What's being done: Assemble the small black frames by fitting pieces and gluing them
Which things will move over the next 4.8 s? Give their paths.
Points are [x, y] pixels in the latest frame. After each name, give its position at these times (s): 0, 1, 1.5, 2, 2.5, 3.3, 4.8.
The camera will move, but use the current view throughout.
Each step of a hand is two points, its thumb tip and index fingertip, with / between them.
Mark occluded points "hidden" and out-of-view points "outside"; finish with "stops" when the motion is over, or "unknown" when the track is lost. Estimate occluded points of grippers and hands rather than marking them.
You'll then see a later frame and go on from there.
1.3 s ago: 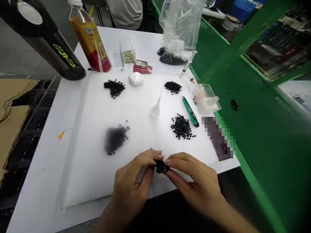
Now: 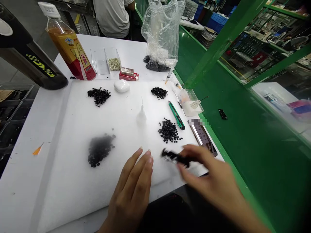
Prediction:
small black plastic frame: [175, 157] [222, 160] [258, 162] [258, 162] [258, 162] [258, 162] hidden
small black plastic frame: [223, 114] [229, 120] [175, 171] [139, 159] [139, 157] [136, 158] [135, 157]
left hand: [147, 174]/[153, 160] [152, 171]/[156, 175] [145, 172]/[148, 160] [142, 169]/[148, 162] [140, 165]/[142, 169] [139, 167]/[142, 168] [139, 168]/[142, 154]
right hand: [182, 163]/[183, 147] [226, 117]/[230, 117] [180, 164]/[172, 155] [163, 148]/[159, 143] [166, 140]/[164, 135] [159, 124]/[158, 123] [166, 167]/[162, 158]

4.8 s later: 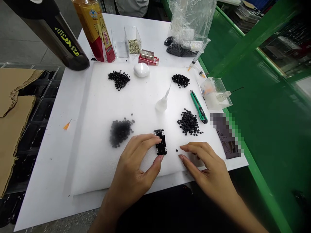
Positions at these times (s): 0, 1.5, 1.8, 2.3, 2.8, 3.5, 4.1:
small black plastic frame: [160, 142] [157, 144] [157, 145] [156, 144] [155, 145] [149, 153] [149, 153]
tiny black plastic piece: [177, 150] [179, 152] [168, 153] [166, 152] hidden hidden hidden
left hand: [158, 154]/[163, 141] [158, 155]/[164, 145] [151, 152]/[163, 143] [151, 151]/[163, 145] [151, 154]/[163, 149] [138, 164]/[146, 166] [142, 156]/[152, 156]
right hand: [184, 158]/[181, 149] [184, 156]/[178, 155] [173, 157]/[166, 156] [174, 157]/[164, 153] [173, 147]/[170, 147] [139, 135]/[139, 137] [183, 144]/[180, 142]

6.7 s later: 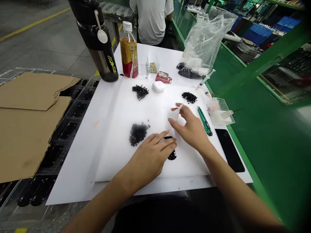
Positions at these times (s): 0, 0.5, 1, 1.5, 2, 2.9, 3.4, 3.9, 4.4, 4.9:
white glue bottle with thin nozzle: [174, 115] [216, 147] [211, 147] [209, 146] [209, 146] [211, 149] [209, 148] [208, 147] [208, 147] [205, 120]
left hand: [161, 151]/[178, 145] [169, 155]/[171, 148] [170, 150]/[172, 146] [170, 151]/[172, 146] [170, 150]/[172, 146] [166, 154]/[171, 156] stops
right hand: [169, 119]/[173, 107] [214, 134]/[218, 147] [208, 133]/[212, 148] [206, 133]/[211, 150] [205, 133]/[211, 149] [207, 137]/[208, 149] [206, 137]/[208, 149] [204, 137]/[208, 149] [204, 138]/[207, 148] [208, 115]/[206, 114]

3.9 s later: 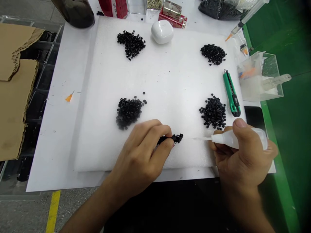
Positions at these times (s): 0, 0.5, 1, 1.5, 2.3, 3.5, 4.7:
small black plastic frame: [171, 139] [170, 139] [167, 136] [164, 135] [172, 134] [166, 137] [165, 136]
white glue bottle with thin nozzle: [239, 138] [238, 139] [250, 89] [192, 72] stops
thin metal pin: hidden hidden hidden hidden [208, 124] [203, 134] [227, 133]
left hand: [168, 140]/[171, 144] [168, 140]/[172, 143] [167, 141]/[171, 142] [161, 144]/[181, 142] [167, 142]/[176, 137] [165, 142]/[173, 144] [164, 143]/[175, 140]
right hand: [232, 120]/[232, 138] [232, 121]/[231, 136] [254, 79]/[246, 78] [263, 60]/[269, 45] [246, 111]/[260, 96] [231, 121]/[242, 110] [296, 110]/[302, 96]

